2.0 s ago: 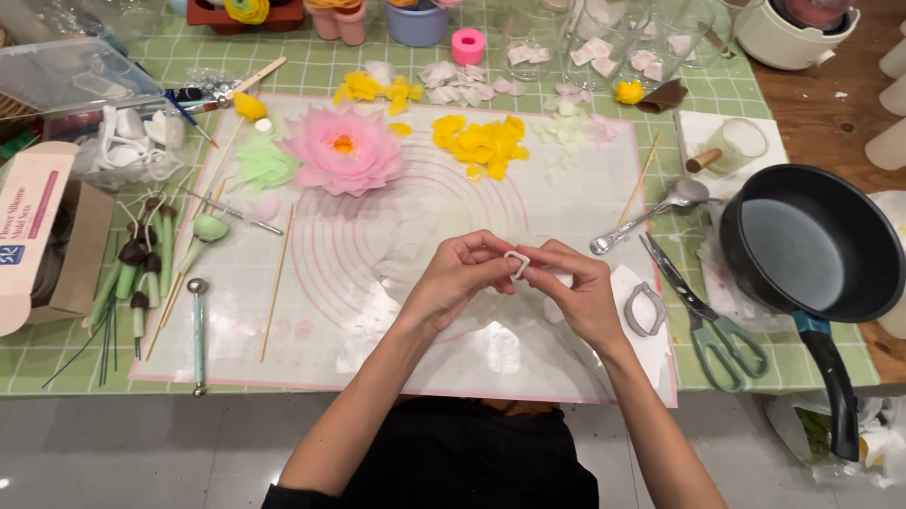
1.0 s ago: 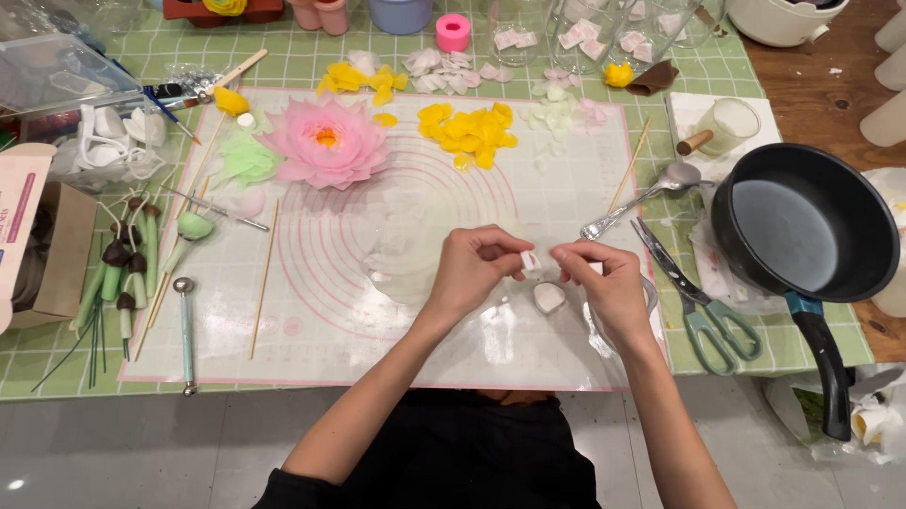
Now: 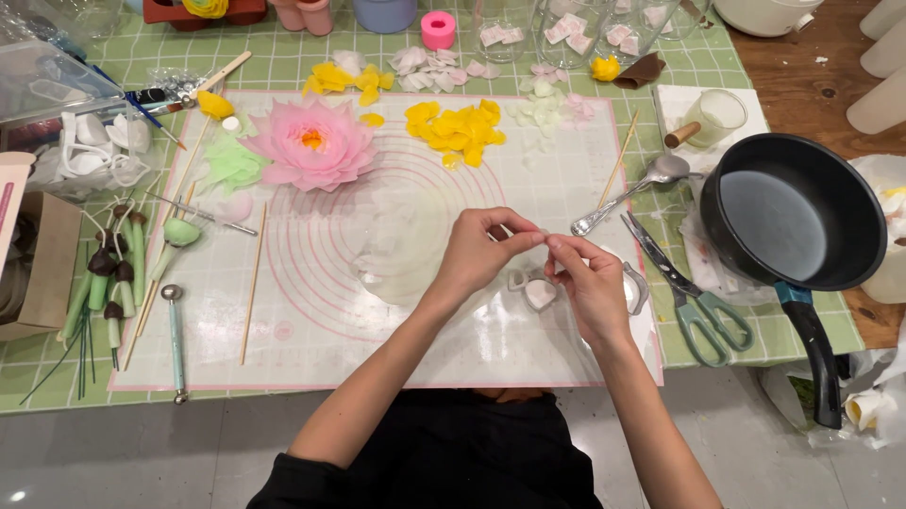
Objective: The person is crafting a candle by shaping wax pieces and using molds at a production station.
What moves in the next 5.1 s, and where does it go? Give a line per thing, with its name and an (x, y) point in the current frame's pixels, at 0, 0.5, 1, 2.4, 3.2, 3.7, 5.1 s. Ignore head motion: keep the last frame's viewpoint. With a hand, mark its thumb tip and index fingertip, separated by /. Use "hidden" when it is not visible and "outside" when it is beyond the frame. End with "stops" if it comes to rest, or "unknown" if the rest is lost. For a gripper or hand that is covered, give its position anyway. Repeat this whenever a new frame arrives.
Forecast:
white petal mold base half: (585, 262) (547, 248) (551, 246) hidden (575, 262) (578, 244) (600, 251)
white petal mold top half: (539, 294) (539, 294) (539, 294) (574, 254) (575, 256) (578, 240) (561, 292)
thin pale wax petal: (546, 236) (549, 242) (553, 243) hidden hidden hidden (597, 247)
left hand: (538, 238)/(535, 236) (540, 241)/(534, 241) (546, 234)/(541, 231) (566, 271)/(586, 226) (574, 251)/(580, 241) (581, 253)/(561, 208) (592, 251)/(591, 233)
right hand: (557, 246)/(544, 242) (567, 238)/(537, 228) (572, 237)/(544, 223) (598, 251)/(580, 245) (579, 260)/(574, 240) (596, 245)/(580, 226) (616, 252)/(600, 235)

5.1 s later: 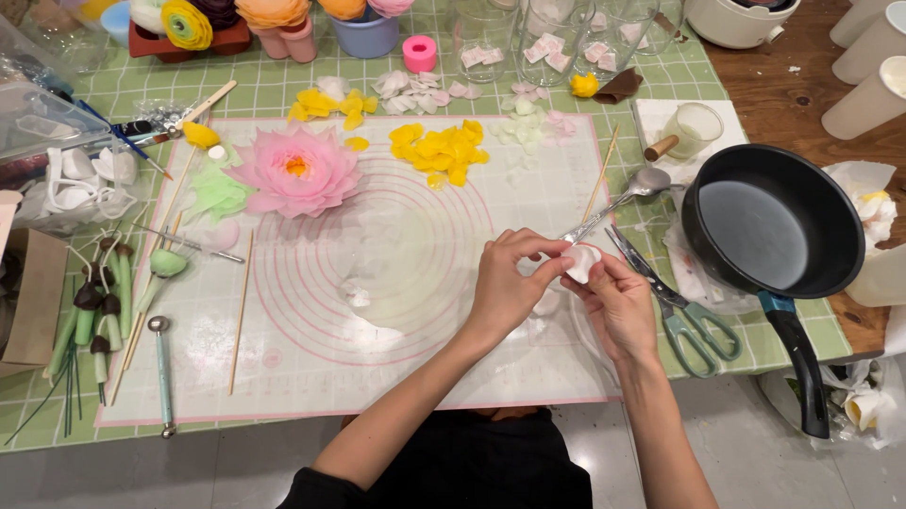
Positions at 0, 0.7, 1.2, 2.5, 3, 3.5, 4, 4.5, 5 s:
small white petal cutter: hidden (509, 297) (506, 297) (382, 260) (382, 262) (382, 260) (382, 258) (383, 255) (389, 260)
white petal mold base half: (580, 263) (602, 258) (601, 258) (422, 263) (419, 262) (419, 259) hidden hidden hidden
left hand: (570, 265)/(568, 248) (496, 151)/(502, 139) (501, 316)/(506, 284) (382, 277)/(376, 251) (381, 263)/(373, 258) (383, 269)/(381, 259) (377, 267)/(374, 279) (383, 267)/(380, 267) (395, 270)/(381, 259)
right hand: (596, 264)/(580, 248) (618, 262)/(603, 243) (625, 251)/(600, 231) (395, 272)/(392, 257) (389, 274)/(392, 255) (391, 270)/(397, 260) (391, 272)/(392, 263) (393, 267)/(398, 260) (417, 275)/(403, 267)

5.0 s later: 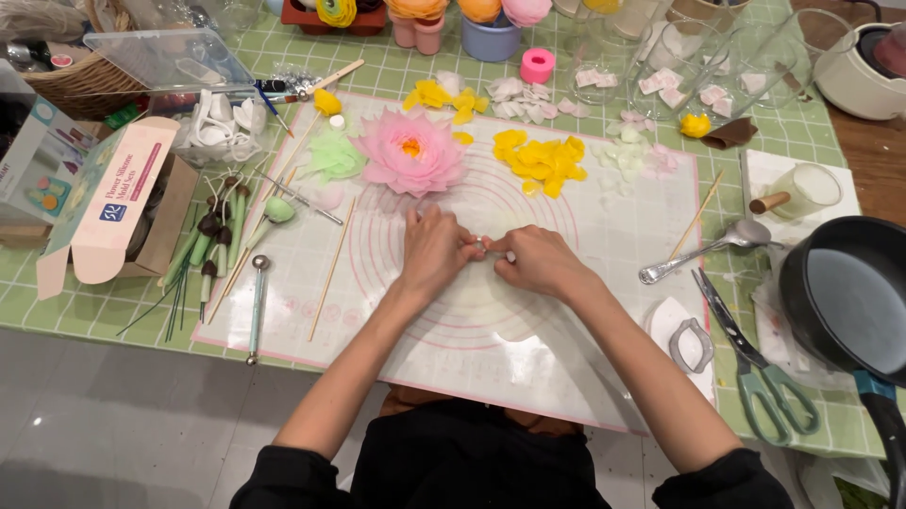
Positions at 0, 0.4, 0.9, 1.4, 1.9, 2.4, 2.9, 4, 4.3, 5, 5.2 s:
small white petal cutter: (483, 243) (477, 239) (477, 239) (479, 245) (474, 246) (477, 240) (519, 237) (612, 279) (617, 286) (603, 331) (603, 331)
white petal mold base half: hidden (523, 246) (515, 247) (514, 249) (512, 249) (514, 250) (565, 263) (650, 301) (653, 308) (645, 300) (642, 297)
thin pale wax petal: hidden hidden hidden hidden hidden hidden (517, 238) (604, 280) (612, 288) (649, 277) (632, 277)
left hand: (484, 254)/(473, 242) (476, 251)/(474, 232) (475, 253)/(477, 238) (473, 254)/(482, 237) (470, 253)/(473, 243) (478, 248)/(477, 240) (514, 243)/(520, 245) (597, 280)/(604, 272) (604, 285)/(597, 280) (592, 311)/(603, 304) (624, 271)/(626, 269)
right hand: (505, 263)/(491, 253) (512, 254)/(488, 227) (489, 269)/(483, 234) (487, 270)/(484, 234) (484, 263)/(487, 241) (486, 257)/(489, 238) (524, 252)/(521, 224) (615, 286)/(615, 264) (621, 293)/(611, 286) (659, 281)/(642, 277) (649, 285)/(632, 280)

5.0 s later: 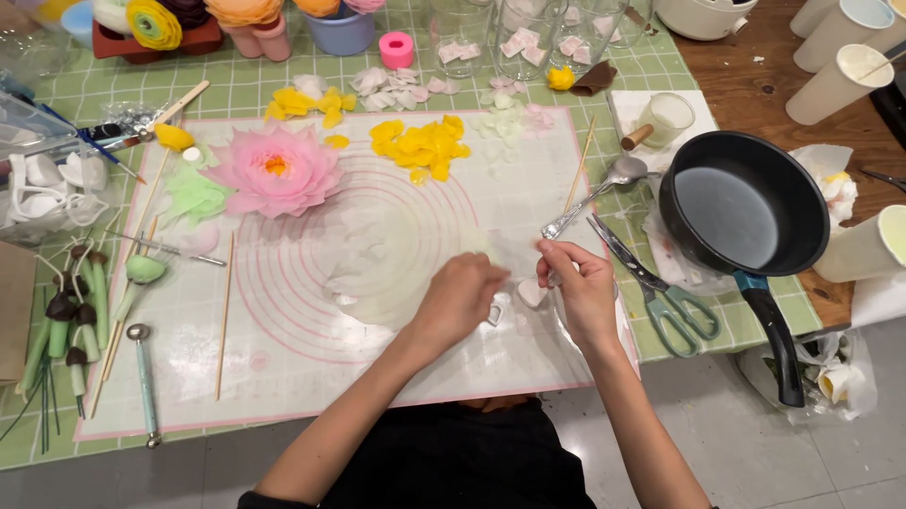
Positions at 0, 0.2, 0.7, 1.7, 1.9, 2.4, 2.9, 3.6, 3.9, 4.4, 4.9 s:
white petal mold base half: (538, 270) (536, 268) (530, 264) (523, 265) (530, 264) (546, 260) (579, 249) (556, 263) (546, 269) (542, 269) (534, 264)
white petal mold top half: (531, 293) (531, 293) (531, 293) (531, 293) (531, 293) (531, 293) (531, 290) (542, 268) (545, 262) (542, 265) (533, 260)
thin pale wax petal: (538, 246) (523, 250) (528, 261) hidden hidden (546, 259) (579, 247) hidden hidden hidden hidden
left hand: (495, 293)/(504, 283) (509, 249)/(511, 246) (517, 268)/(514, 261) (513, 254)/(515, 250) (516, 258)/(516, 254) (536, 254)/(535, 245) (529, 310)/(539, 278) (527, 280)/(560, 251) (537, 292)/(561, 230) (550, 273)/(552, 248) (542, 258)/(544, 246)
right hand: (546, 248)/(533, 248) (538, 254)/(524, 253) (551, 250)/(522, 235) (539, 262)/(525, 234) (543, 259)/(528, 230) (562, 258)/(548, 238) (603, 249)/(583, 229) (576, 254)/(545, 250) (563, 264)/(539, 243) (550, 275)/(541, 251) (549, 260)/(534, 246)

